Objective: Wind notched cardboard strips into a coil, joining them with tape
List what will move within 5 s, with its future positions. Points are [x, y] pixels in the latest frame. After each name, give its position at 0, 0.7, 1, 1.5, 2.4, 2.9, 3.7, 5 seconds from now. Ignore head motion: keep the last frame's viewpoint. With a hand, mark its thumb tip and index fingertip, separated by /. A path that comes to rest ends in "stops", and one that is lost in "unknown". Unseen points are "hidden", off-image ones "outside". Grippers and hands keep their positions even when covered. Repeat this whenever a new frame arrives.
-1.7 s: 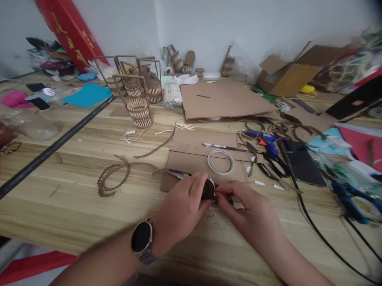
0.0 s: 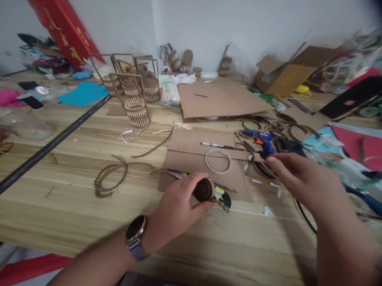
wound cardboard coil: [204, 190] [203, 188] [206, 192] [210, 194] [217, 224] [213, 205] [207, 194] [208, 195]
notched cardboard strip: [189, 174] [189, 174] [189, 174] [189, 174] [193, 175] [215, 144] [240, 154] [254, 155]
left hand: [208, 200]/[210, 180] [206, 199]/[208, 177] [210, 201]/[216, 181] [209, 198]/[220, 185] [223, 248]/[231, 214] [219, 221]/[223, 196] [207, 199]/[219, 185] [211, 201]/[220, 187]
right hand: [273, 163]/[272, 165] [224, 198]/[223, 202] [225, 194]/[223, 197] [222, 194]/[229, 202] [220, 183]/[221, 189] [230, 166]/[229, 170] [221, 188]/[221, 184] [211, 193]/[213, 185]

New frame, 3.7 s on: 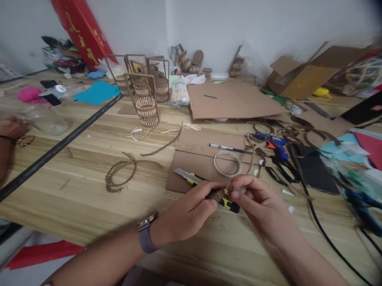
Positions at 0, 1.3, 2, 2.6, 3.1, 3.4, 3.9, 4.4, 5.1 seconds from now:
wound cardboard coil: [216, 196] [217, 198] [212, 196] [218, 205] [215, 192] [217, 202] [220, 195] [212, 200] [220, 187]
notched cardboard strip: [252, 157] [268, 160] [222, 162] [222, 159] [245, 167] [240, 160] [243, 162] [244, 166] [267, 165]
left hand: [215, 201]/[228, 188] [220, 204]/[230, 190] [217, 203]/[221, 180] [224, 221]/[231, 217] [231, 221]/[220, 171] [231, 229]/[226, 187] [229, 231]/[227, 178] [212, 209]/[222, 192] [222, 196]/[219, 183]
right hand: [231, 191]/[231, 187] [221, 196]/[222, 188] [226, 186]/[230, 195] [223, 199]/[227, 215] [226, 189]/[228, 206] [224, 193]/[231, 211] [226, 190]/[232, 206] [218, 196]/[226, 211] [226, 188]/[231, 201]

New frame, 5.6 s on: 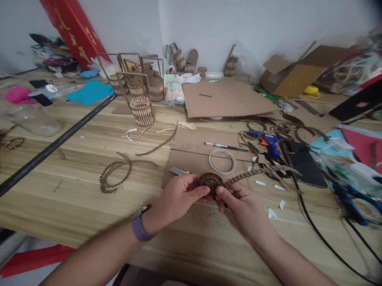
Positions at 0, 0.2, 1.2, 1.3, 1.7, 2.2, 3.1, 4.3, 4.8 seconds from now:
wound cardboard coil: [210, 185] [209, 189] [209, 192] [209, 195] [208, 190] [211, 191] [207, 194] [209, 209] [206, 203]
notched cardboard strip: [259, 170] [262, 167] [254, 168] [247, 166] [247, 171] [248, 179] [264, 238] [255, 249] [264, 238]
white tape roll: [222, 161] [222, 161] [222, 161] [222, 161] [222, 161] [222, 161] [221, 161] [204, 172] [197, 168]
left hand: [213, 189]/[213, 187] [209, 193]/[207, 197] [206, 191]/[200, 200] [204, 194]/[196, 204] [203, 188]/[208, 175] [211, 199]/[212, 173] [207, 206]/[212, 177] [214, 232]/[214, 192] [209, 220]/[210, 189]
right hand: [215, 185]/[216, 196] [217, 186]/[214, 188] [216, 193]/[219, 201] [216, 195]/[221, 205] [216, 190]/[225, 204] [209, 192]/[222, 204] [220, 172]/[218, 172] [230, 182]/[231, 184] [241, 174]/[237, 172]

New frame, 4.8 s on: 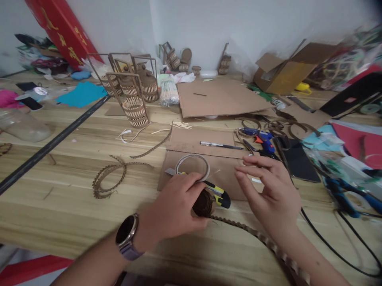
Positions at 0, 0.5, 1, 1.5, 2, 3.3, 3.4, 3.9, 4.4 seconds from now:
wound cardboard coil: [203, 203] [207, 207] [218, 221] [217, 219] [215, 211] [209, 198] stops
notched cardboard strip: [260, 237] [259, 240] [248, 264] [250, 265] [250, 257] [271, 232] [271, 232] [263, 243] [253, 247]
white tape roll: [192, 168] [194, 172] [204, 180] [204, 180] [218, 171] [216, 165] stops
small white tape piece: hidden hidden [220, 191] [245, 174] [243, 169] [218, 190] [217, 190] [219, 192] [217, 194]
left hand: [206, 221]/[206, 189] [210, 223]/[209, 192] [221, 238]/[222, 199] [220, 236]/[221, 198] [220, 233]/[220, 195] [215, 209]/[218, 191] [216, 210]/[218, 192] [213, 208]/[217, 193] [214, 207]/[212, 207]
right hand: [235, 173]/[232, 171] [218, 181]/[214, 182] [226, 184]/[225, 188] [242, 170]/[241, 176] [229, 178]/[216, 166] [219, 194]/[215, 188] [218, 193]/[215, 187] [218, 193]/[217, 191] [217, 192]/[219, 191]

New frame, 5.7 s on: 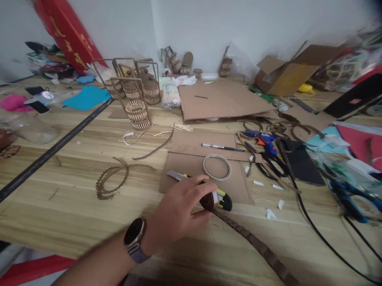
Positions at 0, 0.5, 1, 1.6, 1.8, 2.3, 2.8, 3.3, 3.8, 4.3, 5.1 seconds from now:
wound cardboard coil: [208, 199] [209, 198] [207, 197] [206, 195] [206, 195] [206, 193] [204, 194] [204, 194] [203, 193] stops
notched cardboard strip: [255, 242] [251, 234] [255, 233] [248, 232] [253, 230] [246, 231] [239, 228] [237, 231] [237, 228] [237, 229] [234, 227]
small white tape piece: [215, 197] [216, 196] [214, 194] [212, 193] [214, 196] [211, 193] [210, 193] [210, 192] [209, 192] [209, 191] [207, 189]
left hand: [208, 207]/[217, 189] [209, 206]/[218, 189] [208, 203]/[215, 185] [205, 201]/[212, 184] [205, 201]/[213, 186] [202, 201]/[210, 183] [200, 201]/[209, 183] [200, 201]/[209, 183] [200, 200]/[208, 182] [199, 200]/[208, 183] [199, 199]/[205, 180]

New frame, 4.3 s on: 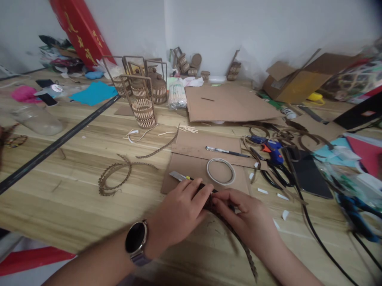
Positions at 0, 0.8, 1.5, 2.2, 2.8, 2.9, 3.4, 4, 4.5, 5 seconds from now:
notched cardboard strip: [240, 238] [237, 235] [238, 236] [240, 232] [241, 229] [241, 231] [242, 232] [239, 236] stops
right hand: [215, 198]/[211, 202] [219, 198]/[211, 200] [220, 199]/[218, 206] [215, 194]/[216, 200] [215, 195]/[211, 197] [215, 195]/[212, 198] [215, 196]/[212, 201] [216, 198]/[211, 201] [218, 197]/[212, 202] [219, 197]/[217, 207]

